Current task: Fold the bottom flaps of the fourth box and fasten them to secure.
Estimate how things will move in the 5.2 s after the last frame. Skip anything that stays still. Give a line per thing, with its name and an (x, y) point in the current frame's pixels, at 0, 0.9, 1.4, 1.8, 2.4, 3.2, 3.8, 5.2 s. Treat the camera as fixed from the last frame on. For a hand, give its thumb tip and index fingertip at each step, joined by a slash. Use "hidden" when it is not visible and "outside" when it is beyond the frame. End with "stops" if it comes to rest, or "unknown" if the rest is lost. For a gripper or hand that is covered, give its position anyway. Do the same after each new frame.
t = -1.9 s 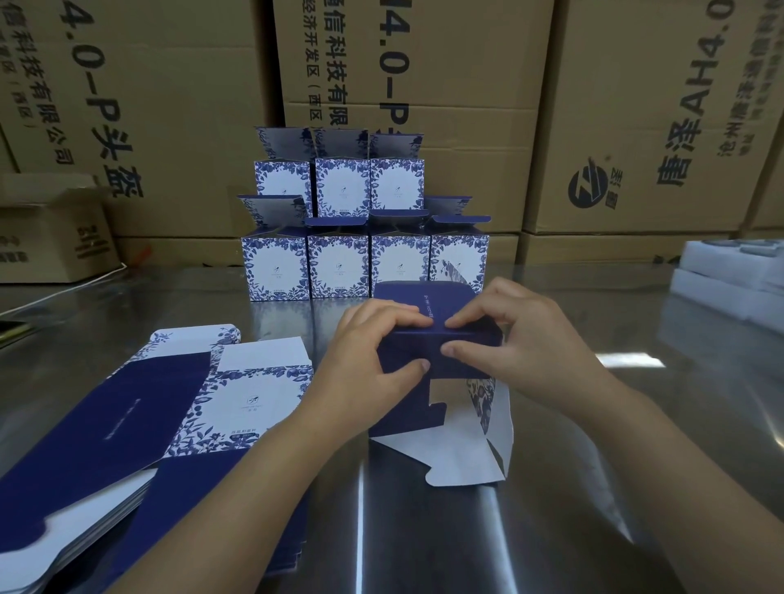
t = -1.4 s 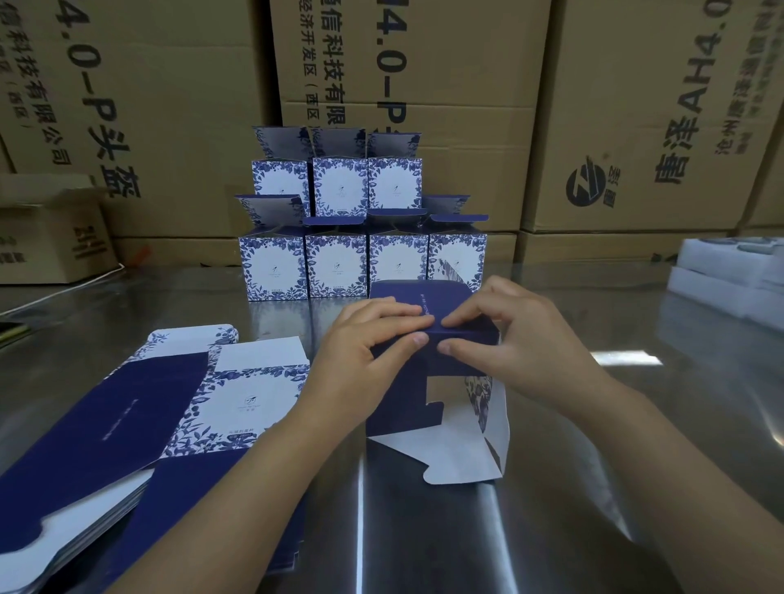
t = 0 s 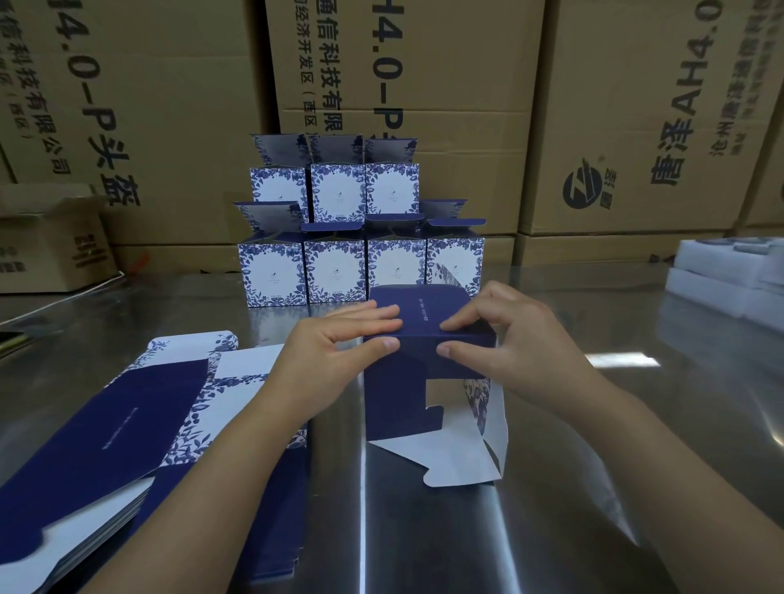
navy and white floral paper box: (430, 374) (430, 378) (424, 385) (409, 384) (407, 386) (404, 384) (408, 376) (428, 302)
left hand: (394, 341)/(404, 317) (429, 343)/(434, 325) (428, 345)/(436, 319) (425, 344)/(424, 327) (428, 345)/(429, 337) (428, 343)/(429, 339) (394, 335)/(392, 334) (375, 313)/(378, 321)
right hand: (437, 346)/(441, 330) (437, 350)/(435, 332) (431, 353)/(426, 334) (438, 358)/(432, 336) (434, 356)/(433, 334) (440, 355)/(435, 339) (446, 343)/(453, 336) (485, 346)/(458, 301)

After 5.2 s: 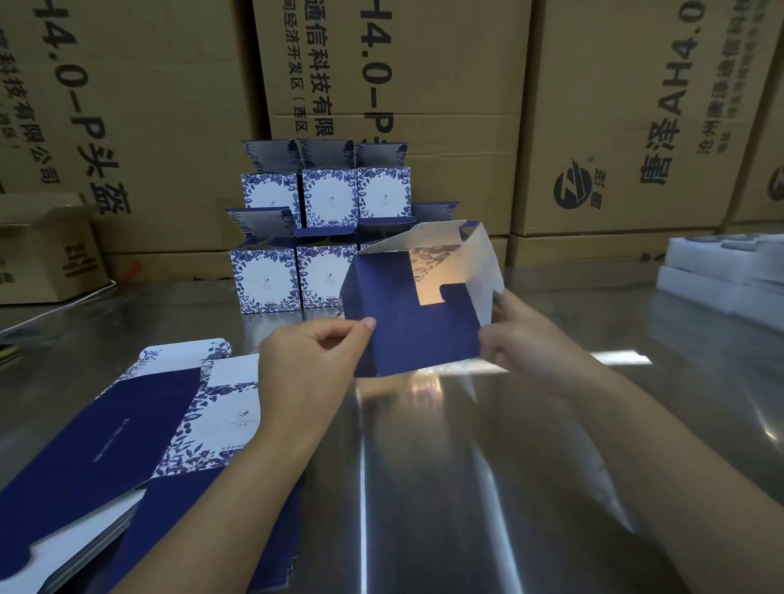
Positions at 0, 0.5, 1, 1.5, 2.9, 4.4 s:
navy and white floral paper box: (419, 306) (441, 330) (427, 349) (425, 358) (433, 358) (441, 369)
left hand: (366, 318)/(369, 326) (411, 380)/(413, 394) (380, 427)/(358, 383) (350, 318)/(364, 294) (413, 383)/(412, 322) (402, 348)/(410, 328)
right hand: (478, 349)/(449, 304) (502, 273)/(461, 283) (477, 289)/(451, 318) (438, 323)/(434, 337) (423, 349)/(429, 323) (418, 346)/(421, 336)

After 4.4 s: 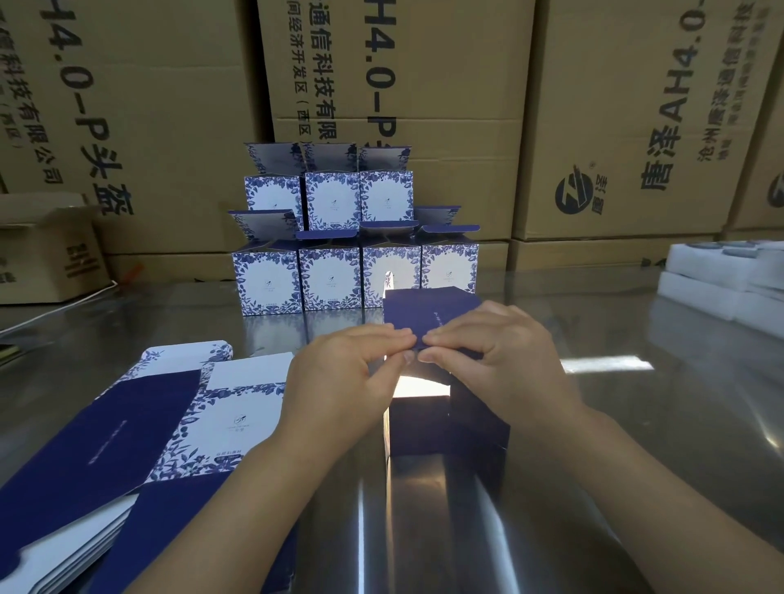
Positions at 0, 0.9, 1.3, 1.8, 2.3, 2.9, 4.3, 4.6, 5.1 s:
navy and white floral paper box: (445, 374) (443, 373) (443, 372) (444, 373) (441, 374) (438, 380) (418, 372) (417, 371) (411, 368)
left hand: (406, 352)/(414, 332) (409, 349)/(421, 336) (410, 348)/(423, 337) (411, 347)/(420, 337) (407, 343)/(414, 338) (420, 346)/(429, 338) (397, 341)/(407, 331) (394, 340)/(403, 329) (387, 339)/(398, 330)
right hand: (422, 350)/(424, 340) (422, 343)/(422, 337) (420, 352)/(420, 337) (427, 359)/(425, 335) (437, 354)/(437, 338) (426, 358)/(428, 345) (436, 353)/(437, 332) (442, 352)/(436, 325) (448, 345)/(444, 330)

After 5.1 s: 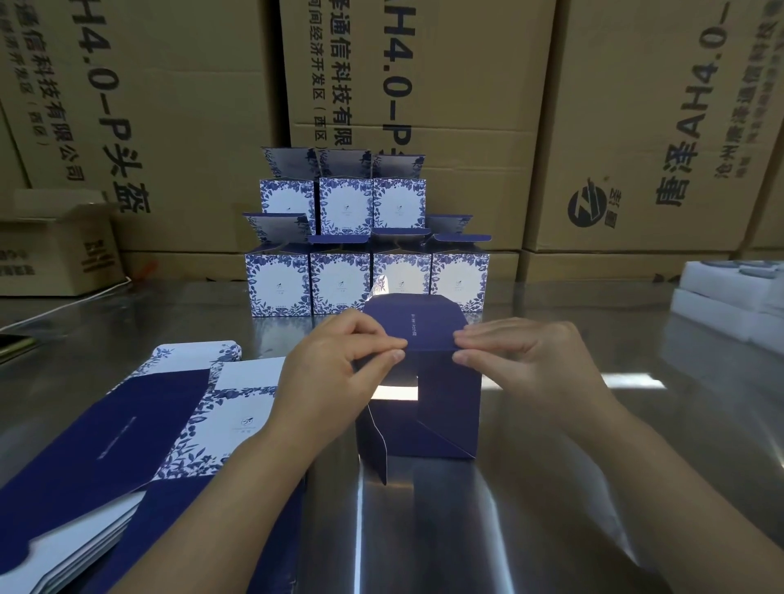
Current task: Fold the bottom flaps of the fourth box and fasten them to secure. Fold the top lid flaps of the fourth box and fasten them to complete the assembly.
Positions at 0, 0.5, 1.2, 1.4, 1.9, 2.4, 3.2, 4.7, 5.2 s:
navy and white floral paper box: (420, 377) (416, 374) (421, 371) (433, 359) (449, 360) (462, 371) (455, 385) (443, 379) (433, 381)
left hand: (397, 348)/(408, 339) (390, 344)/(401, 336) (366, 315)/(380, 303) (353, 314)/(380, 342) (376, 329)/(393, 330) (409, 344)/(412, 334) (423, 363)/(438, 343) (413, 357)/(421, 340) (422, 359)/(437, 336)
right hand: (458, 356)/(454, 341) (468, 346)/(462, 336) (486, 340)/(476, 344) (501, 326)/(498, 339) (512, 314)/(509, 357) (497, 305)/(486, 319) (443, 372)/(442, 353) (437, 370)/(439, 346) (433, 372)/(432, 351)

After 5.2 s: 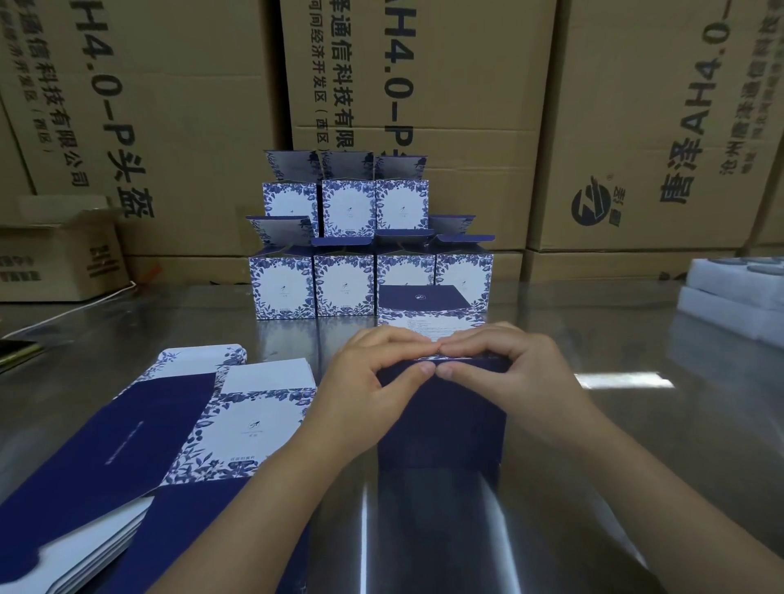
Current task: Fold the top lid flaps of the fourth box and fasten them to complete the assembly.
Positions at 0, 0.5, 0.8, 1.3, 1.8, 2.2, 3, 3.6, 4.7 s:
left hand: (429, 361)/(445, 337) (437, 365)/(444, 340) (436, 363)/(445, 343) (434, 358)/(441, 342) (420, 366)/(430, 342) (418, 365)/(429, 346) (395, 364)/(409, 348) (413, 382)/(419, 345) (417, 373)/(413, 334)
right hand: (441, 374)/(439, 353) (450, 380)/(438, 352) (452, 376)/(442, 354) (447, 370)/(440, 351) (465, 375)/(453, 353) (466, 372)/(453, 353) (487, 364)/(463, 345) (458, 387)/(451, 349) (436, 378)/(449, 327)

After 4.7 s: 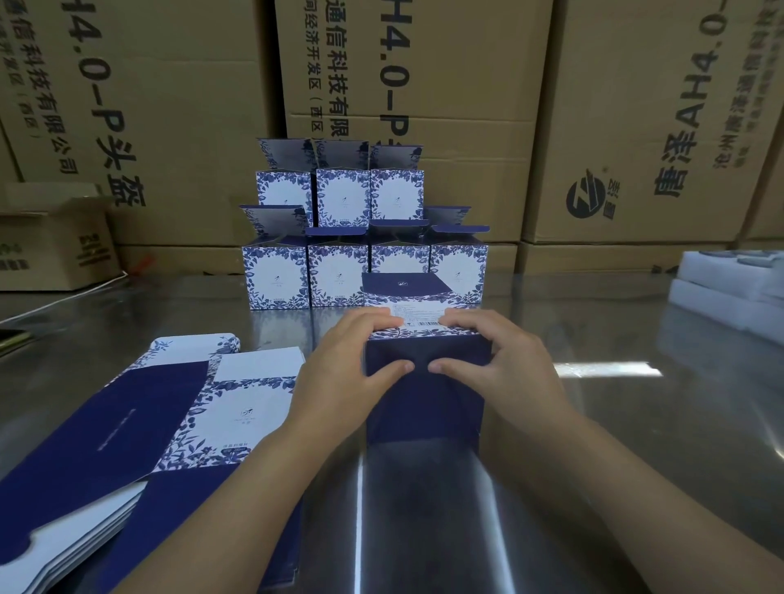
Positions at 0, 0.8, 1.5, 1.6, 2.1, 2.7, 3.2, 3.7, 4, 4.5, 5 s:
navy and white floral paper box: (424, 360) (421, 360) (423, 358) (424, 358) (423, 356) (416, 354) (425, 327) (420, 343) (427, 343) (422, 341) (426, 325)
left hand: (409, 360)/(406, 322) (401, 348)/(396, 320) (385, 322)/(395, 301) (407, 353)/(384, 295) (385, 369)/(389, 308) (389, 369)/(354, 297) (388, 316)/(376, 284) (419, 344)/(379, 295) (423, 362)/(375, 295) (379, 306)/(382, 299) (372, 312)/(377, 303)
right hand: (428, 365)/(442, 315) (423, 352)/(435, 316) (452, 324)/(442, 309) (444, 337)/(449, 299) (445, 362)/(452, 303) (441, 377)/(456, 296) (470, 304)/(460, 291) (451, 323)/(458, 296) (454, 353)/(475, 288) (473, 317)/(464, 286) (473, 318)/(470, 290)

